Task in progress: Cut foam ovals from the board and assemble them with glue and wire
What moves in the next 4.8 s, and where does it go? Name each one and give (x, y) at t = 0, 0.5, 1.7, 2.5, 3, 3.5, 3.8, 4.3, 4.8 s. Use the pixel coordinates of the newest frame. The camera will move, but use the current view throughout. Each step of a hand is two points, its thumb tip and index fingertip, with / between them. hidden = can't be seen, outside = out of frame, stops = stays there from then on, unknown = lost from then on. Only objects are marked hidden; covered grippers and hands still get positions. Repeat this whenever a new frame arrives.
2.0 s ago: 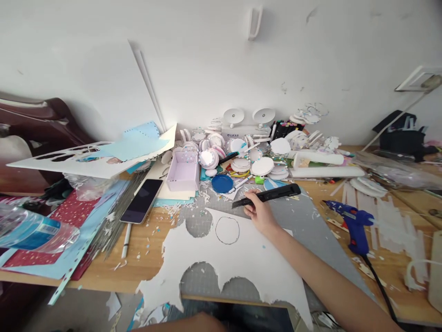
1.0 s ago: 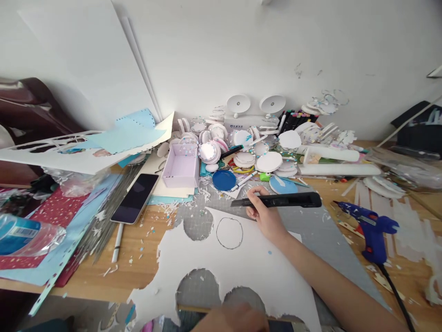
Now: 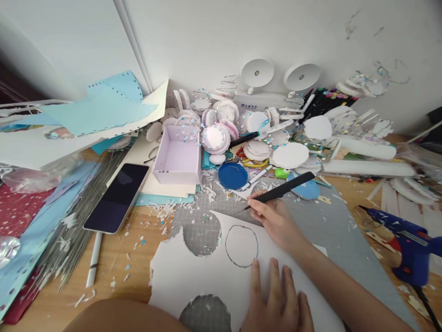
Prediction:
black utility knife: (280, 191) (268, 193) (280, 194) (279, 195) (279, 194) (286, 195) (289, 200) (289, 196) (356, 211)
left hand: (296, 295)/(304, 300) (296, 296)/(304, 300) (295, 295)/(303, 297) (295, 292)/(304, 297) (296, 296)/(305, 297) (294, 296)/(303, 296) (295, 297)/(303, 296) (296, 299)/(303, 296) outside/(304, 278)
right hand: (249, 201)/(250, 203) (248, 210)/(251, 205) (248, 205)/(262, 206) (242, 214)/(254, 209) (243, 211)/(255, 210) (249, 208)/(263, 210) (246, 212)/(261, 215) (252, 206)/(265, 210) (293, 192)/(297, 198)

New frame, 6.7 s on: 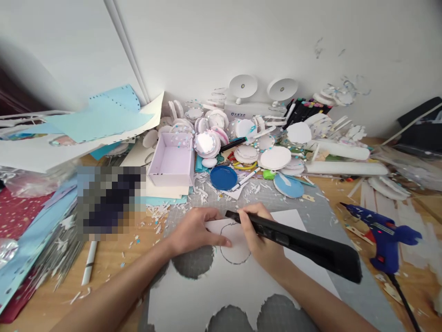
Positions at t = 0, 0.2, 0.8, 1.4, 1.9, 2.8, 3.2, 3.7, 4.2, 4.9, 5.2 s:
black utility knife: (287, 237) (281, 237) (290, 239) (333, 235) (343, 244) (285, 276) (287, 266) (284, 247) (299, 267) (304, 268) (303, 253)
white foam board with cut-outs: (238, 281) (237, 280) (236, 280) (236, 302) (232, 303) outside (236, 304) (237, 283) (231, 281) stops
white foam oval: (235, 243) (234, 243) (234, 243) (242, 256) (235, 257) (235, 283) (238, 264) (234, 244) (232, 241) (230, 239) (234, 237)
left hand: (233, 245)/(221, 232) (233, 245)/(221, 232) (233, 244)/(222, 232) (232, 240)/(229, 238) (231, 238)/(232, 240) (236, 308)/(239, 290) (240, 262)/(245, 249) (220, 248)/(203, 262) (215, 245)/(202, 251) (214, 242)/(204, 249) (220, 240)/(207, 242)
right hand: (241, 215)/(240, 216) (238, 215)/(237, 217) (240, 217)/(243, 226) (277, 208)/(273, 214) (280, 209)/(275, 211) (250, 221)/(246, 220) (260, 211)/(254, 209) (262, 206)/(260, 200) (268, 212)/(265, 204) (267, 214)/(264, 207) (269, 207)/(265, 201)

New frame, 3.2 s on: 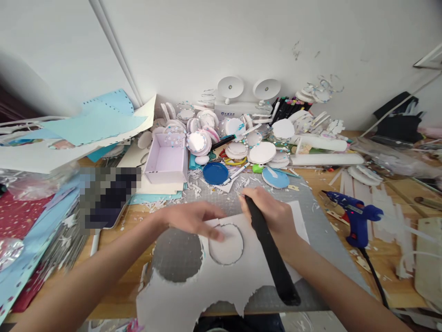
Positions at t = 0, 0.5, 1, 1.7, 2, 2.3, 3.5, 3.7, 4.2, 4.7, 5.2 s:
black utility knife: (267, 242) (265, 228) (275, 242) (279, 242) (279, 231) (286, 235) (290, 230) (290, 226) (286, 225) (290, 207) (271, 198)
white foam board with cut-outs: (224, 277) (228, 263) (222, 263) (222, 260) (222, 260) (227, 258) (223, 267) (225, 267) (224, 262) (223, 256) (221, 260)
white foam oval: (226, 244) (225, 230) (223, 228) (222, 227) (224, 225) (226, 225) (220, 233) (221, 233) (221, 231) stops
left hand: (226, 240)/(232, 231) (211, 233)/(196, 246) (207, 231)/(195, 236) (206, 229)/(197, 235) (210, 226)/(199, 228) (219, 223)/(205, 224) (224, 216)/(227, 220) (224, 213)/(226, 219) (223, 211)/(223, 218) (218, 218)/(198, 222) (217, 223)/(199, 225)
right hand: (244, 199)/(240, 198) (247, 195)/(245, 190) (251, 199)/(248, 193) (250, 200)/(247, 195) (252, 195)/(249, 190) (255, 194)/(253, 190) (253, 193)/(250, 191) (252, 193)/(249, 191) (250, 193)/(248, 191) (252, 189)/(250, 187) (235, 198)/(239, 199)

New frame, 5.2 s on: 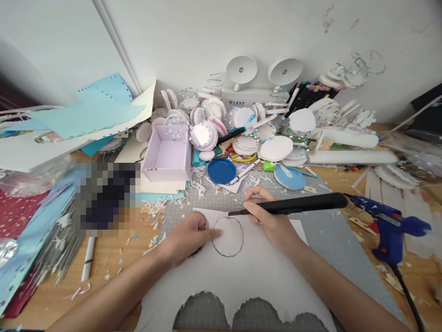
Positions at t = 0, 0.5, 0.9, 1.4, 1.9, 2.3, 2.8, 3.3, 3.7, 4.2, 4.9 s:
black utility knife: (289, 205) (286, 211) (292, 207) (304, 203) (301, 249) (275, 257) (280, 258) (334, 240) (327, 258) (294, 276) (275, 252)
white foam board with cut-outs: (228, 274) (229, 275) (229, 276) (227, 276) (227, 274) (226, 275) (226, 264) (229, 267) (226, 278) stops
white foam oval: (228, 236) (228, 236) (229, 238) (229, 237) (227, 236) (228, 237) (233, 229) (264, 202) (263, 222) (245, 239) (222, 228)
left hand: (223, 229)/(203, 231) (224, 229)/(203, 232) (226, 231)/(203, 235) (224, 220)/(203, 229) (219, 209)/(208, 222) (219, 210)/(205, 225) (212, 201)/(213, 214) (219, 212)/(221, 219) (222, 237)/(209, 243) (247, 251)/(238, 242) (225, 246)/(230, 226)
right hand: (244, 203)/(249, 203) (238, 210)/(247, 204) (243, 209)/(257, 203) (259, 195)/(268, 200) (258, 206)/(252, 189) (239, 224)/(244, 216) (245, 221)/(252, 217) (279, 197)/(286, 192) (279, 214)/(282, 211) (264, 227)/(264, 224) (269, 216)/(264, 207)

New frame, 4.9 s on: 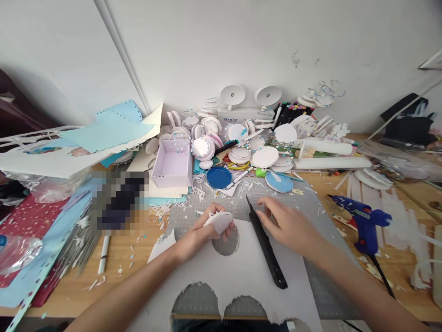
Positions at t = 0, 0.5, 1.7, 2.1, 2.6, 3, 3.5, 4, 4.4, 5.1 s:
black utility knife: (266, 244) (261, 204) (264, 214) (246, 237) (245, 237) (245, 235) (247, 233) (262, 211) (254, 221) (247, 234)
white foam oval: (219, 221) (216, 221) (219, 226) (219, 226) (219, 227) (219, 227) (220, 228) (218, 231) (233, 237) (221, 231)
left hand: (221, 235)/(226, 220) (228, 233)/(225, 209) (228, 239)/(223, 211) (229, 241)/(215, 214) (229, 240)/(214, 215) (230, 241)/(215, 217) (224, 242)/(217, 217) (226, 247)/(219, 217) (229, 229)/(232, 225) (231, 236)/(238, 215)
right hand: (260, 214)/(256, 207) (260, 202)/(253, 191) (250, 213)/(254, 213) (232, 245)/(244, 242) (229, 247)/(243, 243) (229, 243)/(243, 239) (231, 240)/(246, 237) (250, 210)/(257, 214) (244, 223)/(252, 225) (234, 240)/(239, 233)

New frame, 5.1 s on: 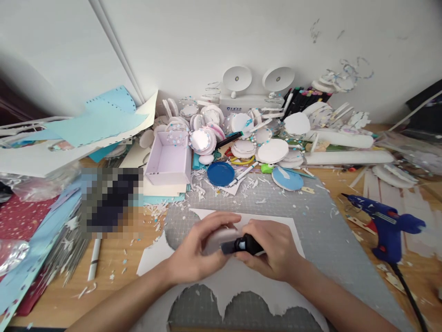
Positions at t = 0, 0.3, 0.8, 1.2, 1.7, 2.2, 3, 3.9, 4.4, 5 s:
black utility knife: (253, 243) (258, 232) (268, 219) (268, 225) (259, 260) (263, 257) (265, 234) (265, 236) (266, 233) (256, 248)
white foam oval: (222, 240) (235, 256) (244, 256) (226, 231) (221, 230) (221, 229) (223, 228) (225, 230) (231, 231) (235, 235)
left hand: (234, 246)/(242, 221) (225, 233)/(237, 221) (242, 281)/(246, 235) (226, 255)/(227, 210) (228, 244)/(228, 209) (228, 239)/(224, 209) (231, 247)/(228, 210) (230, 246)/(229, 210) (240, 262)/(237, 212) (242, 276)/(243, 224)
right hand: (238, 252)/(243, 241) (243, 236)/(248, 231) (255, 218)/(259, 219) (253, 226)/(257, 225) (245, 241)/(238, 240) (255, 236)/(247, 239) (248, 235)/(259, 235) (245, 242)/(261, 241) (251, 240)/(262, 240) (239, 258)/(254, 257)

